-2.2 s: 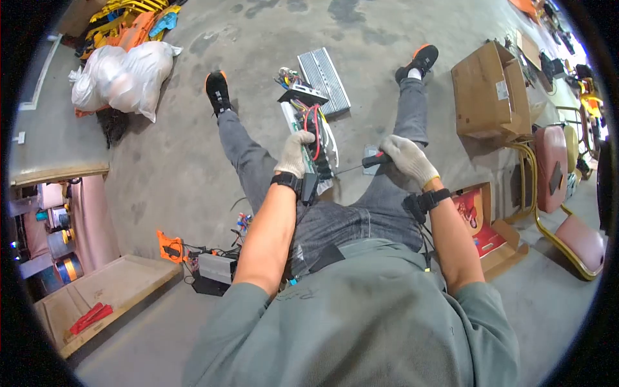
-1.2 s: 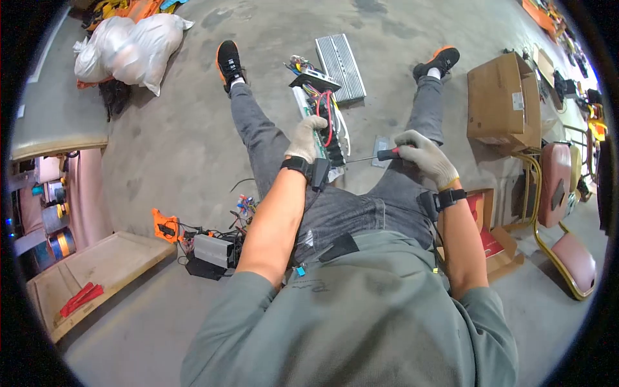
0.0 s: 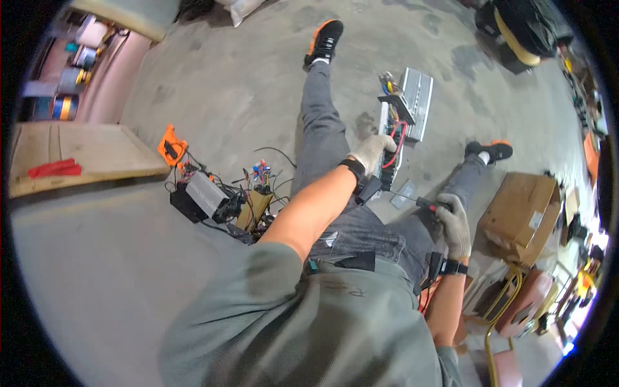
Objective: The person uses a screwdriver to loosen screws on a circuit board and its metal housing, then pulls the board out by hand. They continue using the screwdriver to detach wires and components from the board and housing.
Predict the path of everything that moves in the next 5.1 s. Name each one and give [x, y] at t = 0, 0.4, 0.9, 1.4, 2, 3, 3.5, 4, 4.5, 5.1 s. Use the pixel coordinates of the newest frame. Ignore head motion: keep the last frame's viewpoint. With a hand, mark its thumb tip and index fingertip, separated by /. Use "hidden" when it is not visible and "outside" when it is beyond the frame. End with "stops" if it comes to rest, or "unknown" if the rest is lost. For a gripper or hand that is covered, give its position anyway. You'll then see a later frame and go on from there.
circuit board with wires and black end plate: [393, 135] [391, 135] [391, 132] [393, 134] [391, 144] [393, 145] [390, 145] [395, 147] [396, 146] [412, 145]
black and red screwdriver: [420, 202] [421, 200] [422, 200] [421, 202] [428, 203] [428, 203] [438, 198] [439, 186] [446, 185] [451, 178]
left hand: [393, 146]/[397, 149] [394, 143]/[397, 146] [394, 141]/[396, 143] [393, 146]/[398, 146] [390, 143]/[398, 142] [392, 142]/[398, 142] [388, 142]/[396, 141] [393, 147]/[400, 145] [395, 148]/[403, 148] [413, 158]/[418, 158]
right hand: [440, 208]/[438, 199] [439, 206]/[440, 197] [444, 201]/[439, 198] [440, 205]/[438, 202] [446, 207]/[443, 205] [444, 211]/[444, 202] [450, 207]/[451, 200] [450, 195]/[454, 190] [465, 194]/[461, 190] [467, 191]/[464, 183]

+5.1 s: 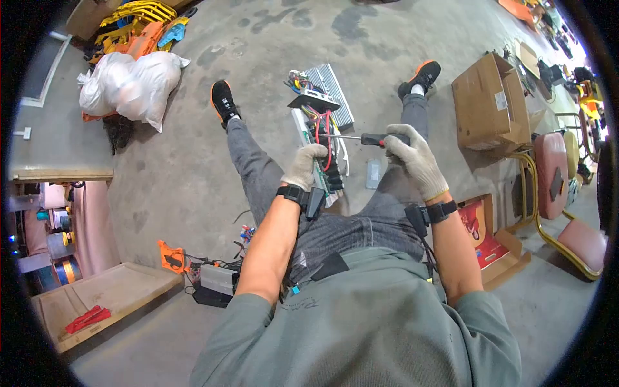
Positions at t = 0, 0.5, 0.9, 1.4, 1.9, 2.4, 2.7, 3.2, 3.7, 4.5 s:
circuit board with wires and black end plate: [319, 139] [314, 120] [316, 128] [315, 130] [316, 129] stops
black and red screwdriver: [368, 139] [370, 139] [355, 138] [355, 143] stops
left hand: [327, 149]/[332, 146] [314, 141]/[322, 134] [316, 146]/[321, 131] [316, 147]/[321, 142] [316, 151]/[321, 128] [315, 154]/[318, 121] stops
right hand: [389, 139]/[387, 133] [394, 142]/[388, 136] [372, 145]/[368, 138] [371, 147]/[368, 141] [378, 144]/[370, 146] [371, 158]/[371, 144] [370, 158]/[371, 143] [372, 160]/[373, 143] [372, 160]/[373, 144] [375, 154]/[374, 145]

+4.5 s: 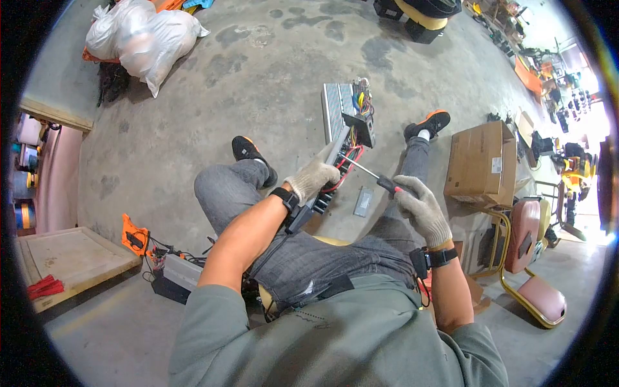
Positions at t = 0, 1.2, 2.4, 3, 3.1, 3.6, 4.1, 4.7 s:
right hand: [399, 193]/[395, 183] [405, 182]/[392, 189] [404, 180]/[394, 182] [406, 182]/[397, 178] [402, 184]/[398, 177] [413, 170]/[405, 166] [401, 181]/[396, 177] [409, 172]/[401, 169]

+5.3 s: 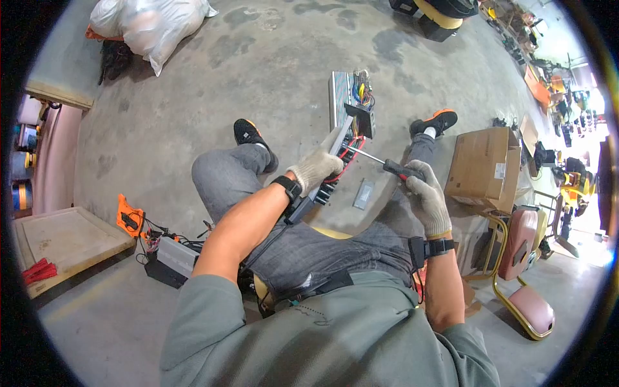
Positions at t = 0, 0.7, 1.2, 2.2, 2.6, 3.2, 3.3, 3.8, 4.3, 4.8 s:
black and red screwdriver: [389, 165] [387, 168] [387, 169] [390, 173] [386, 169] [393, 179] [389, 181] [381, 181] [381, 173] [380, 173]
left hand: [340, 165]/[346, 135] [340, 164]/[345, 157] [343, 163]/[343, 167] [337, 162]/[341, 166] [336, 161]/[341, 164] [336, 157]/[344, 155] [338, 156]/[346, 158] [342, 134]/[348, 145] [339, 127]/[352, 140] [339, 130]/[352, 142]
right hand: [416, 170]/[408, 165] [413, 172]/[406, 165] [410, 179]/[405, 169] [411, 177]/[405, 174] [407, 173]/[400, 172] [416, 180]/[408, 177] [408, 187]/[402, 182] [403, 188]/[396, 181] [404, 178]/[397, 173] [402, 177]/[395, 173]

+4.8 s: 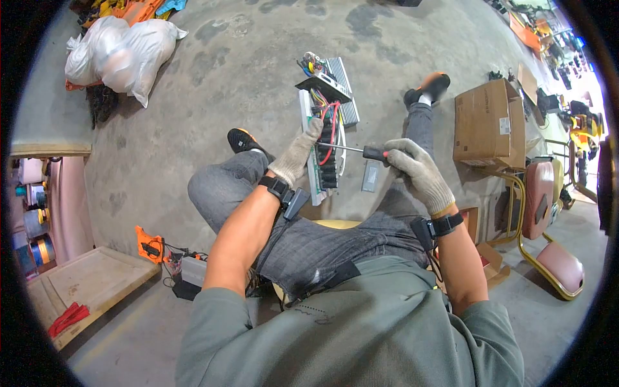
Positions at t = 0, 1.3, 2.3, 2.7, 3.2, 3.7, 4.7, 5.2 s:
right hand: [392, 152]/[386, 149] [397, 150]/[389, 150] [395, 142]/[391, 146] [397, 141]/[392, 144] [394, 154]/[391, 151] [400, 141]/[391, 139] [397, 151]/[389, 148] [400, 143]/[390, 140]

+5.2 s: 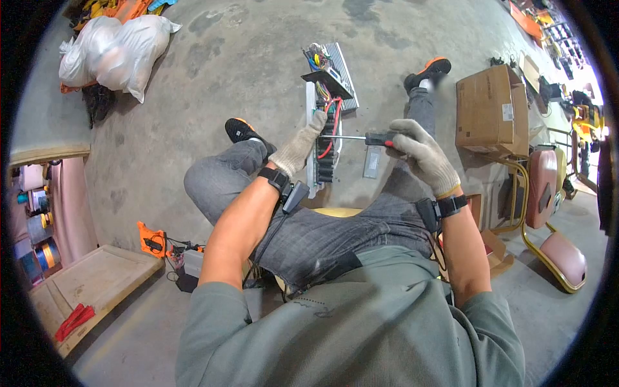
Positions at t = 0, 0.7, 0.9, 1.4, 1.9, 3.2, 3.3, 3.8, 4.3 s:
right hand: [401, 130]/[391, 127] [398, 135]/[390, 131] [398, 134]/[390, 131] [402, 130]/[391, 128] [397, 142]/[389, 140] [399, 132]/[392, 127] [397, 139]/[388, 135] stops

